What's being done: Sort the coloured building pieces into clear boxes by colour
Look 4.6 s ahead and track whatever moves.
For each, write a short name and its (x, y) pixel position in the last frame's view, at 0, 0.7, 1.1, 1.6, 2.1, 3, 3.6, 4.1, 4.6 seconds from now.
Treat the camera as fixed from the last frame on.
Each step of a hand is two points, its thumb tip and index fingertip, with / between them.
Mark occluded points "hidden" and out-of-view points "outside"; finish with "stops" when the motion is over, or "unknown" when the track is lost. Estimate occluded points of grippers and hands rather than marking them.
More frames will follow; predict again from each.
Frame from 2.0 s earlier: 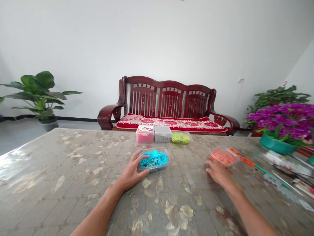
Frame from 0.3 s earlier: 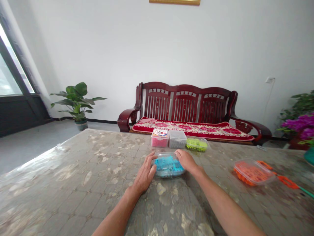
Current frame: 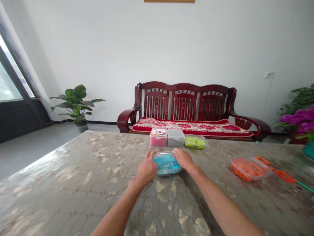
clear plastic box: (168, 167) (170, 168) (171, 167) (169, 167) (190, 167) (207, 159) (226, 153) stops
clear plastic lid: (167, 160) (170, 161) (170, 161) (169, 161) (189, 161) (207, 154) (226, 150) stops
bunch of blue building pieces: (167, 164) (170, 165) (171, 164) (169, 165) (190, 164) (208, 157) (226, 152) stops
left hand: (153, 162)/(157, 153) (163, 157)/(162, 151) (163, 157)/(163, 150) (159, 159)/(154, 149) unknown
right hand: (174, 151)/(173, 155) (174, 152)/(174, 157) (174, 150)/(171, 155) (179, 160)/(178, 153) (210, 163)/(205, 159) (242, 176)/(236, 170) (235, 175)/(231, 169) (205, 178)/(202, 169) (207, 175)/(204, 169)

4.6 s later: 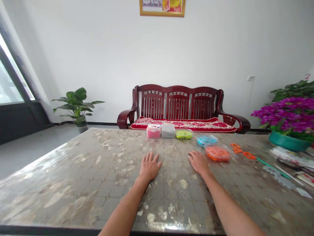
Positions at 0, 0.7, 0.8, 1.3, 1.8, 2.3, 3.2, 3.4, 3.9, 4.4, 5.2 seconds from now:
clear plastic box: (219, 155) (219, 155) (219, 155) (219, 155) (219, 154) (218, 153) (179, 154) (166, 155) stops
clear plastic lid: (219, 151) (219, 151) (219, 151) (219, 151) (219, 150) (219, 150) (179, 150) (166, 152) stops
bunch of orange building pieces: (218, 154) (218, 154) (218, 154) (218, 154) (219, 154) (218, 153) (178, 153) (166, 155) (165, 153) stops
left hand: (160, 163)/(158, 155) (160, 162)/(159, 155) (160, 162)/(159, 155) (159, 162)/(158, 155) (158, 164)/(158, 156) (158, 166)/(159, 159) (159, 168)/(163, 153) (159, 166)/(159, 149) (168, 161)/(165, 150) (166, 160)/(169, 152) (170, 160)/(169, 153)
right hand: (191, 157)/(189, 154) (191, 156)/(190, 154) (192, 156)/(190, 154) (192, 157)/(190, 154) (201, 155)/(196, 149) (209, 153)/(206, 150) (192, 151)/(188, 147) (180, 159)/(177, 152) (176, 160)/(171, 156) (173, 161)/(169, 158) (171, 157)/(170, 159)

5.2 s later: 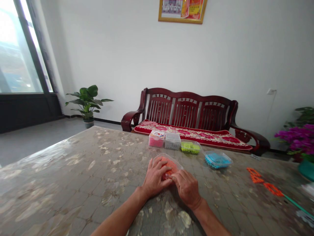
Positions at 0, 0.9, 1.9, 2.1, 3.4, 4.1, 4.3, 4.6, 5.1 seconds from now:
clear plastic box: (167, 169) (169, 174) (169, 172) (170, 171) (173, 157) (172, 156) (172, 152) (167, 146) (169, 152)
clear plastic lid: (167, 165) (175, 160) (182, 162) (183, 162) (191, 160) (191, 162) (191, 161) (191, 161) (194, 157)
bunch of orange building pieces: (167, 168) (169, 172) (173, 170) (175, 170) (183, 166) (183, 179) stops
left hand: (170, 179)/(171, 170) (161, 171)/(157, 153) (164, 155)/(164, 159) (167, 155)/(164, 160) (162, 162)/(162, 149) (157, 157)/(161, 147) (157, 154)/(159, 144) (155, 149)/(153, 139) unknown
right hand: (173, 177)/(171, 179) (185, 167)/(182, 165) (186, 170)/(182, 165) (187, 170)/(183, 166) (194, 170)/(193, 163) (195, 172)/(191, 166) (194, 172)/(191, 166) (194, 171)/(191, 166) (201, 168)/(198, 164)

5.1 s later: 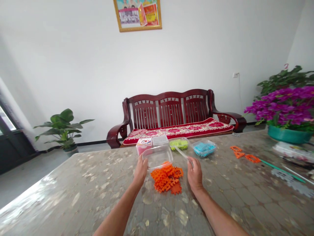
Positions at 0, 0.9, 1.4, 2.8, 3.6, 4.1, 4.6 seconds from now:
clear plastic box: (156, 157) (163, 167) (166, 167) (165, 171) (169, 175) (200, 169) (242, 170)
clear plastic lid: (183, 153) (164, 163) (165, 163) (165, 166) (169, 170) (200, 165) (242, 166)
right hand: (189, 162)/(187, 159) (178, 170)/(173, 174) (184, 162)/(178, 158) (181, 164)/(180, 154) (186, 161)/(179, 158) (211, 155)/(209, 158) (192, 171)/(188, 161)

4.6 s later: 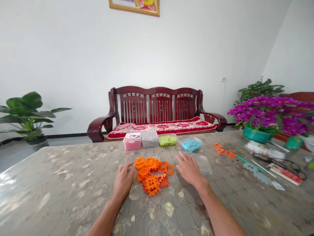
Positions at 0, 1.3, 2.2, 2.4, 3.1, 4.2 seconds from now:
clear plastic box: (191, 145) (178, 151) (142, 161) (143, 163) (143, 168) (156, 167)
clear plastic lid: (191, 142) (179, 147) (142, 158) (143, 159) (144, 162) (177, 158)
bunch of blue building pieces: (191, 144) (177, 151) (142, 160) (143, 161) (143, 168) (154, 167)
left hand: (132, 169)/(133, 165) (132, 168)/(135, 165) (144, 172)/(145, 167) (146, 172)/(145, 166) (146, 172)/(146, 167) (145, 157)/(147, 152)
right hand: (179, 166)/(176, 157) (181, 153)/(178, 152) (148, 177)/(143, 173) (150, 174)/(144, 172) (150, 169)/(148, 170) (179, 156)/(177, 156)

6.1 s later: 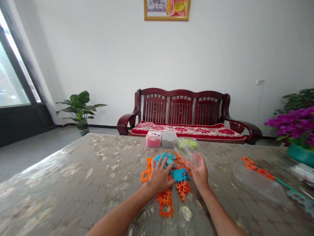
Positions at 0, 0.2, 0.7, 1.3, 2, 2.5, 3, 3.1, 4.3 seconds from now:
clear plastic box: (189, 153) (188, 153) (194, 152) (199, 155) (183, 172) (182, 176) (181, 177) (180, 177) (185, 175)
clear plastic lid: (205, 164) (205, 164) (205, 164) (205, 164) (205, 164) (205, 163) (195, 156) (195, 156) (185, 169)
bunch of orange building pieces: (166, 193) (163, 189) (155, 178) (148, 175) (131, 176) (133, 177) stops
bunch of blue building pieces: (171, 165) (165, 163) (152, 162) (152, 159) (140, 157) stops
left hand: (173, 181)/(174, 165) (160, 175)/(163, 163) (192, 222)/(193, 192) (185, 182)/(186, 172) (166, 169)/(169, 164) (169, 168)/(172, 160) (167, 165)/(172, 162) (167, 165)/(172, 162) (178, 170)/(177, 161)
right hand: (188, 160)/(195, 153) (192, 160)/(197, 154) (205, 157)/(203, 156) (213, 158)/(210, 156) (197, 160)/(192, 164) (199, 171)/(200, 168) (207, 158)/(203, 157) (207, 157)/(203, 157) (199, 169)/(200, 174)

